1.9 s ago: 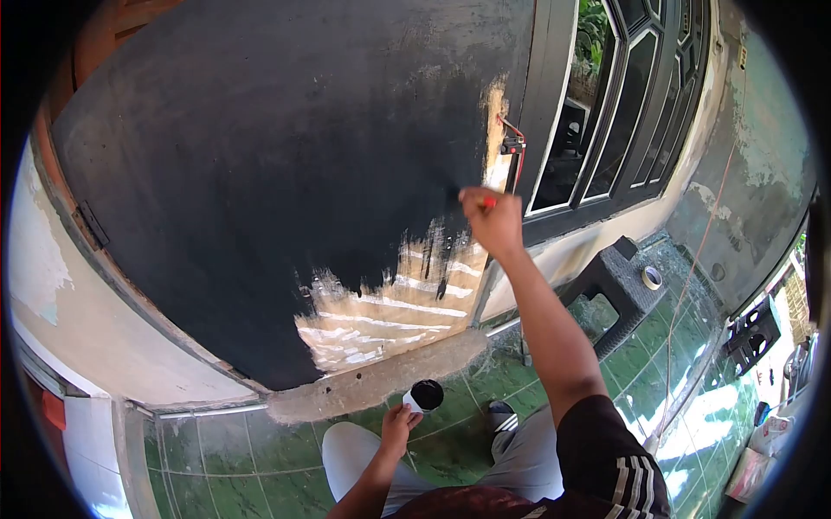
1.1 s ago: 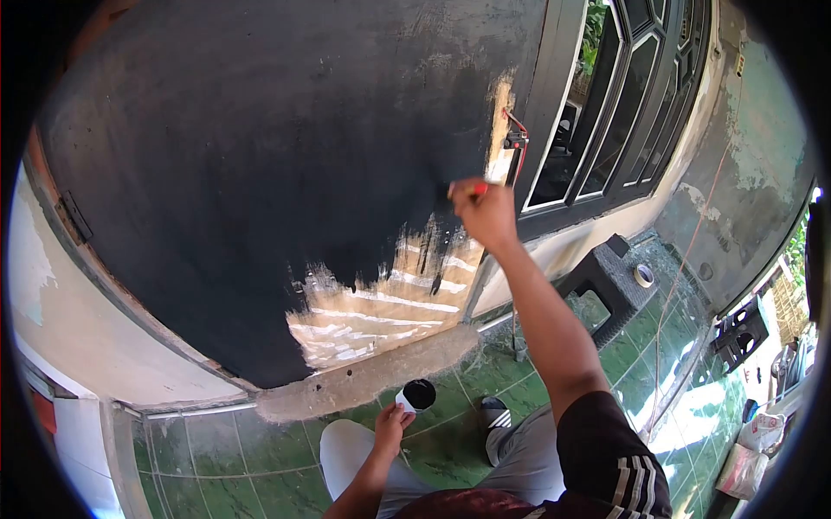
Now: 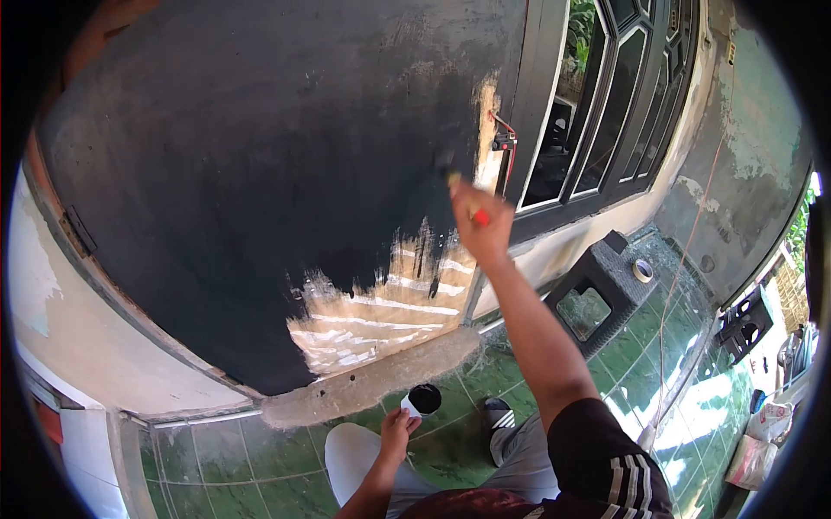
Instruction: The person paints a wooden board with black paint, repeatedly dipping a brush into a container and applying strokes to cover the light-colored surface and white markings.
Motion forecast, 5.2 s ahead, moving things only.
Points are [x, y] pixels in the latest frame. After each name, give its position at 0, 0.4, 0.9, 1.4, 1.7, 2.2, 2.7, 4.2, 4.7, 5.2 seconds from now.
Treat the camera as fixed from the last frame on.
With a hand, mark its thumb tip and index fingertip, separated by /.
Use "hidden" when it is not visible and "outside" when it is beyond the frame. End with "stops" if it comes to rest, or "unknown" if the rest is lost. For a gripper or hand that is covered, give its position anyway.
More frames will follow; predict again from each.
wooden paintbrush with red tip: [458, 187] [448, 246] [486, 165] [498, 77] [500, 110] [512, 61] [468, 206] [475, 239] [468, 375] [475, 363]
left hand: [405, 409]/[409, 408] [398, 412]/[403, 410] [395, 413]/[401, 411] [391, 410]/[395, 409] [394, 411]/[398, 409] [395, 410]/[399, 408] [391, 411]/[395, 409] [389, 413]/[395, 412] [403, 410]/[407, 409] [417, 394]/[422, 397]
right hand: [456, 193]/[458, 185] [444, 245]/[442, 244] [484, 171]/[485, 165] [489, 76]/[501, 87] [498, 109]/[497, 106] [505, 58]/[510, 74] [465, 205]/[467, 206] [471, 243]/[472, 238] [469, 379]/[469, 376] [477, 364]/[477, 362]

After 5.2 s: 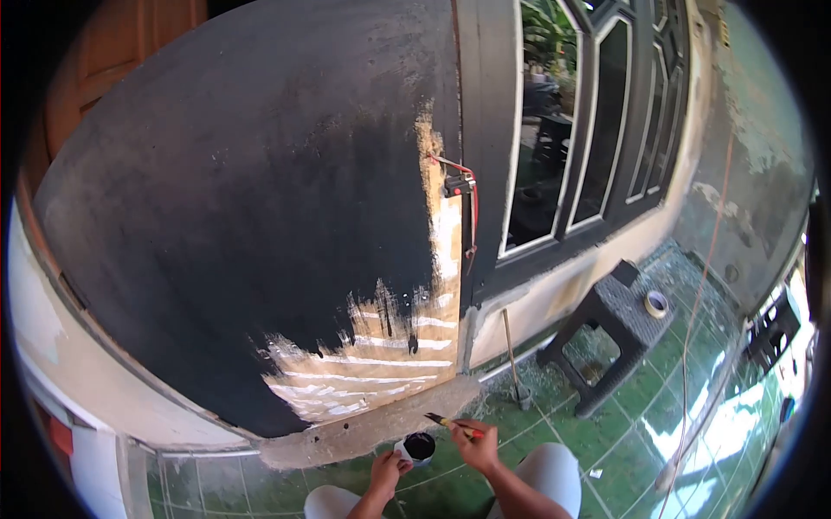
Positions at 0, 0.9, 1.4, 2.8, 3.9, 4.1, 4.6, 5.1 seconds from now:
wooden paintbrush with red tip: [451, 426] [444, 363] [389, 393] [426, 398] [491, 254] [492, 180] [502, 127] [448, 145]
small plastic cup of black paint: [417, 449] [400, 409] [379, 400] [388, 391] [386, 395] stops
left hand: [397, 451]/[404, 453] [373, 419]/[377, 422] [360, 411]/[369, 413] [367, 401]/[377, 407] [361, 405]/[374, 411] stops
right hand: [452, 428]/[453, 424] [447, 364]/[448, 362] [392, 399]/[392, 390] [433, 405]/[433, 396] [507, 256]/[506, 254] [500, 183]/[509, 183] [507, 122]/[510, 131] [441, 162]/[451, 152]

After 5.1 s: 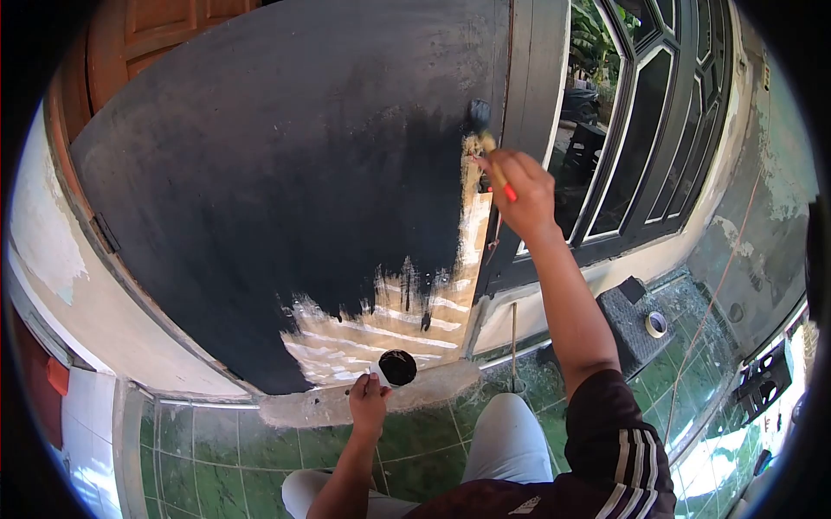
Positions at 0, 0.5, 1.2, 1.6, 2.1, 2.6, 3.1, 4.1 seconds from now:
wooden paintbrush with red tip: [491, 151] [492, 153] [491, 129] [530, 145] [515, 153] [519, 152] [524, 158] [511, 173]
right hand: [482, 164]/[492, 157] [478, 162]/[491, 157] [477, 139]/[492, 138] [536, 144]/[535, 147] [523, 146]/[523, 151] [522, 152]/[524, 151] [525, 159]/[528, 156] [513, 174]/[521, 176]

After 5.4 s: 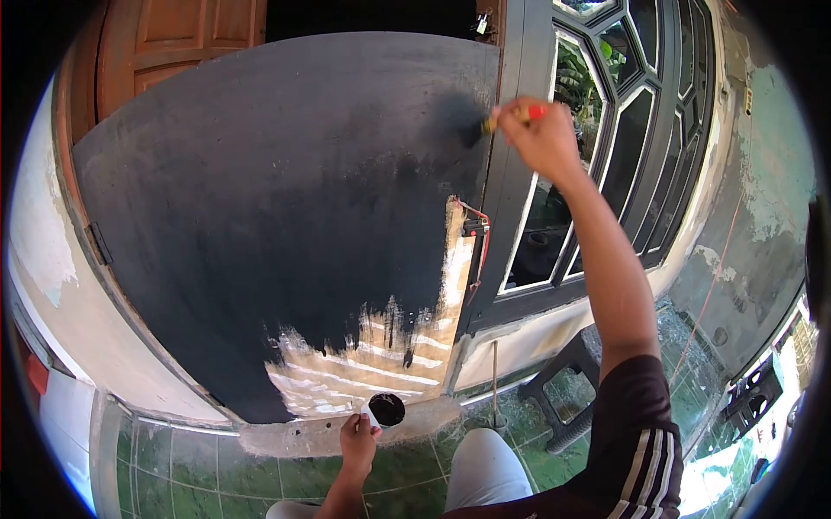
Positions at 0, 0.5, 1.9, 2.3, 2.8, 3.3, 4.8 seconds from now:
wooden paintbrush with red tip: [501, 121] [510, 93] [503, 112] [496, 184] [497, 218] [521, 196] [454, 230]
right hand: [498, 112]/[504, 118] [510, 90]/[512, 92] [501, 113]/[507, 112] [496, 184]/[500, 184] [499, 210]/[504, 209] [526, 193]/[523, 196] [446, 223]/[459, 232]

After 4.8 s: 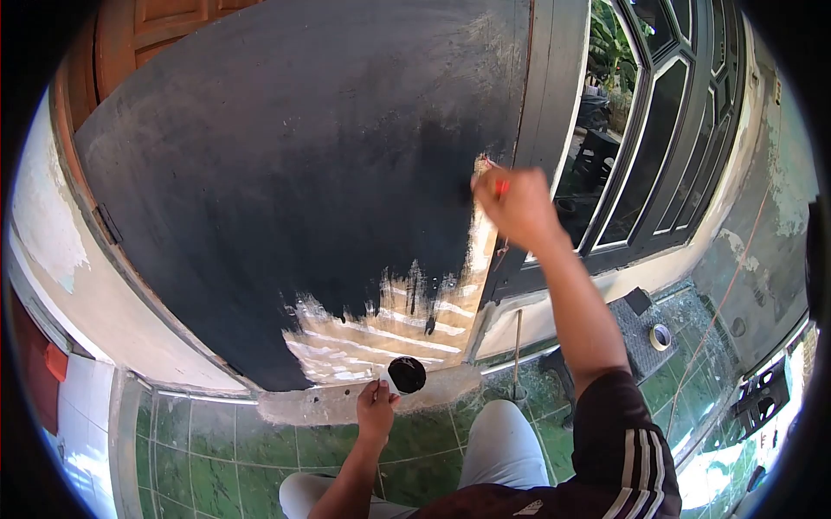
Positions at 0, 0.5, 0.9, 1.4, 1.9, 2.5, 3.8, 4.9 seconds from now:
wooden paintbrush with red tip: [483, 191] [468, 290] [459, 336] [482, 320] [437, 351] [435, 351] [472, 334] [494, 252]
small plastic cup of black paint: [405, 375] [401, 389] [395, 389] [437, 353] [424, 361] [421, 359] [416, 358] [419, 345]
left hand: [382, 382]/[389, 387] [378, 397]/[386, 401] [369, 388]/[373, 395] [412, 333]/[407, 347] [408, 346]/[400, 356] [401, 342]/[396, 352] [397, 336]/[394, 347] [394, 323]/[395, 333]
right hand: [474, 182]/[489, 193] [462, 286]/[464, 282] [460, 337]/[465, 335] [481, 317]/[485, 319] [431, 352]/[438, 349] [431, 353]/[437, 349] [478, 325]/[480, 327] [494, 262]/[505, 253]

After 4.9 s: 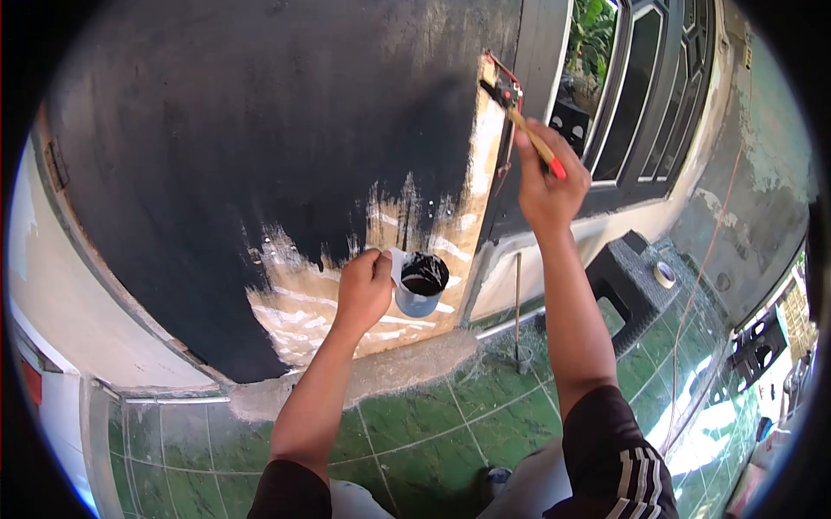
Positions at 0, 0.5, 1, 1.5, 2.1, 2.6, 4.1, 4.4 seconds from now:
wooden paintbrush with red tip: [519, 123] [516, 136] [496, 114] [500, 112] [484, 95] [482, 98] [492, 110] [493, 155]
right hand: [521, 134]/[532, 124] [512, 139]/[522, 134] [488, 119]/[495, 121] [495, 116]/[500, 114] [478, 101]/[481, 98] [477, 105]/[480, 98] [493, 129]/[494, 127] [495, 167]/[496, 161]

